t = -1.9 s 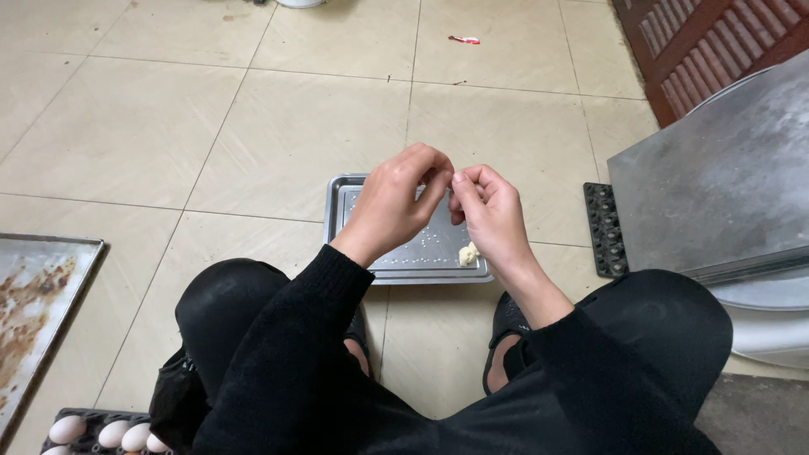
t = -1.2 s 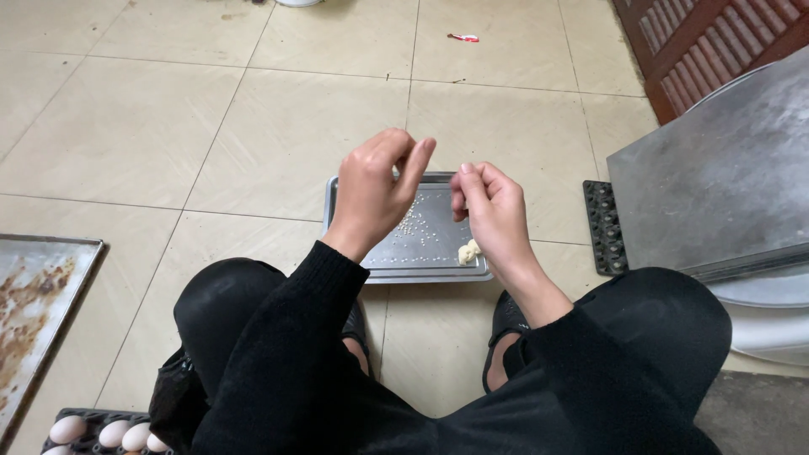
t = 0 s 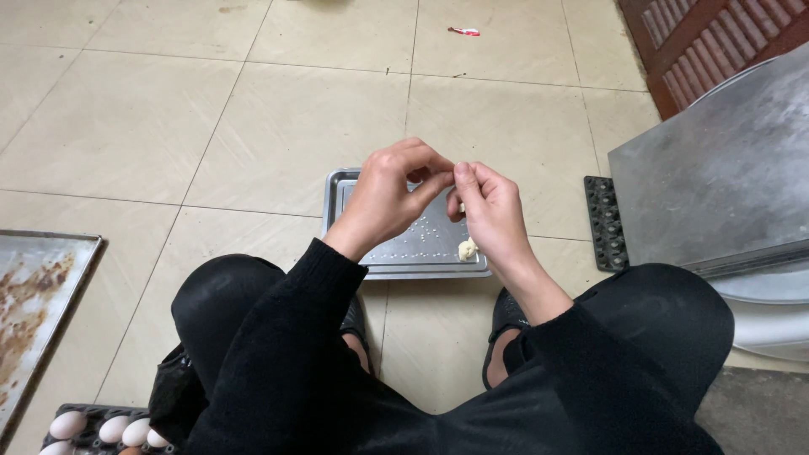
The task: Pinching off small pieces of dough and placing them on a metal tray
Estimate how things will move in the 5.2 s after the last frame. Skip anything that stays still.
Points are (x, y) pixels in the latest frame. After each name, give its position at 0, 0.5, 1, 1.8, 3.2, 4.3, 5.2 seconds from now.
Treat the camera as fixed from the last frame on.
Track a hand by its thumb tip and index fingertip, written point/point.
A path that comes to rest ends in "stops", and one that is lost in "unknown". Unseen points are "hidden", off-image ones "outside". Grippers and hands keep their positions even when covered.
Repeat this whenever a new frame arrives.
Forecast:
small lump of pale dough: (463, 206) (475, 190) (471, 182) (459, 177) (460, 204) stops
left hand: (451, 177)/(451, 174) (417, 142)/(416, 152) (388, 142)/(396, 123) (445, 177)/(450, 169) (441, 176)/(443, 173) (433, 161)/(429, 165) (451, 176)/(454, 167)
right hand: (459, 164)/(440, 180) (462, 193)/(457, 164) (481, 165)/(469, 163) (455, 175)/(454, 154) (452, 172)/(445, 179) (466, 158)/(455, 188) (457, 167)/(447, 179)

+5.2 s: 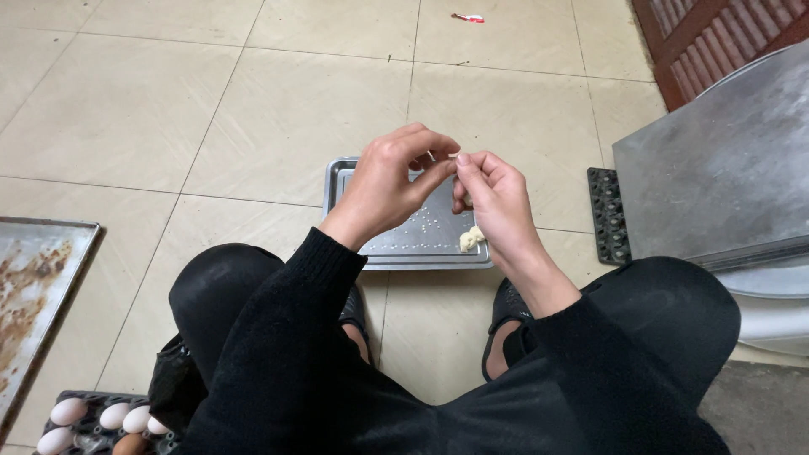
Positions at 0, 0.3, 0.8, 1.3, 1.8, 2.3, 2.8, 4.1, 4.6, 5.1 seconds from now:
left hand: (455, 167)/(458, 157) (450, 167)/(450, 165) (437, 138)/(429, 151) (438, 132)/(418, 167) (439, 160)/(449, 148) (444, 166)/(446, 164) (431, 133)/(428, 143) (446, 162)/(450, 162) (440, 140)/(428, 155) (441, 133)/(417, 163)
right hand: (461, 157)/(450, 170) (458, 158)/(450, 173) (469, 153)/(461, 178) (478, 144)/(466, 179) (465, 157)/(458, 163) (453, 162)/(449, 177) (463, 155)/(456, 172) (457, 161)/(451, 171) (464, 155)/(458, 173) (476, 145)/(466, 183)

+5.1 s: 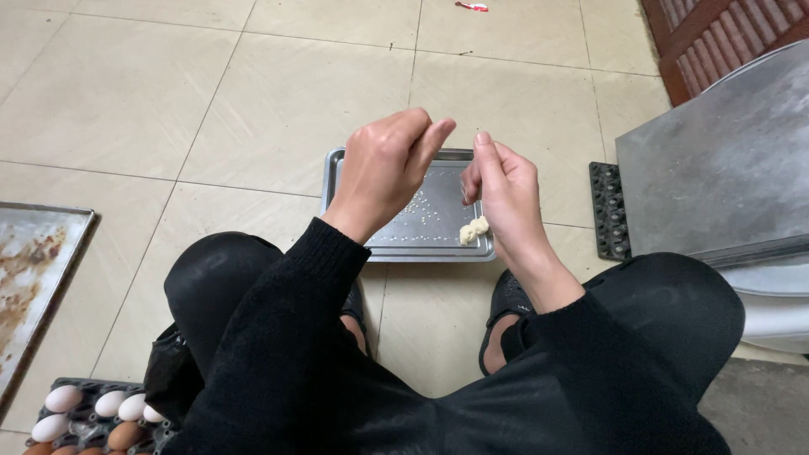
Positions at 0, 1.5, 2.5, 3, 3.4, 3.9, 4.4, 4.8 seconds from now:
small lump of pale dough: hidden hidden (502, 155) (505, 165) (494, 119) (492, 134) (475, 145) (469, 148)
left hand: (445, 122)/(421, 153) (452, 153)/(453, 157) (429, 148)/(429, 129) (415, 147)/(420, 148) (433, 136)/(444, 123) (467, 134)/(479, 114) (460, 138)/(470, 130) (444, 151)/(453, 136)
right hand: (481, 136)/(470, 175) (465, 151)/(450, 155) (517, 141)/(493, 141) (501, 162)/(506, 144) (488, 127)/(489, 96) (492, 141)/(493, 115) (468, 148)/(469, 133) (454, 150)/(452, 151)

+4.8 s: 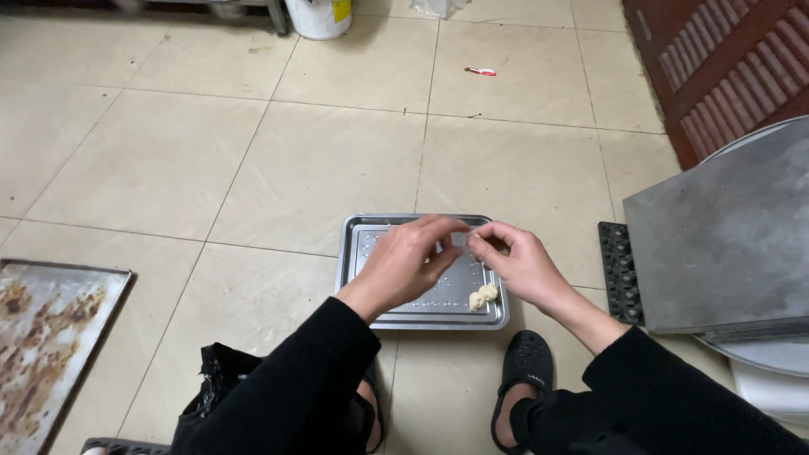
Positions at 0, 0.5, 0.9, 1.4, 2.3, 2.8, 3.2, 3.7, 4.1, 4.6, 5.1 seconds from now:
small lump of pale dough: (481, 234) (474, 238) (478, 245) (464, 243) (500, 243) (493, 245) (487, 246) hidden hidden hidden (479, 260)
left hand: (456, 250)/(464, 234) (457, 245)/(464, 242) (460, 244)/(462, 243) (450, 237)/(445, 238) (474, 234)/(477, 232) (454, 231)/(457, 230) (449, 209)/(447, 215) (443, 220)/(435, 230) (439, 214)/(436, 222) (439, 207)/(445, 187) (462, 238)/(467, 229)
right hand: (466, 239)/(464, 238) (467, 242)/(467, 235) (467, 244)/(465, 238) (465, 241)/(459, 247) (497, 228)/(482, 221) (469, 225)/(463, 236) (481, 220)/(475, 239) (524, 213)/(515, 221) (519, 206)/(511, 227) (504, 212)/(497, 234) (472, 233)/(467, 240)

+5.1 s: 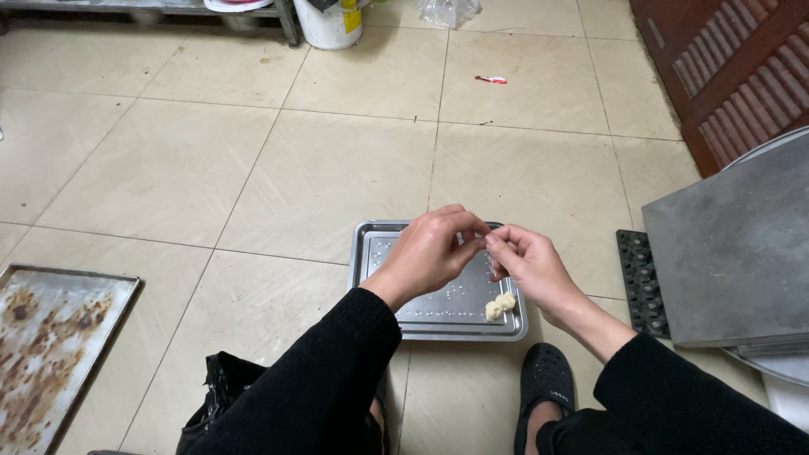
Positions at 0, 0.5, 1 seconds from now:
left hand: (479, 242)/(484, 232) (476, 239)/(480, 237) (469, 223)/(467, 231)

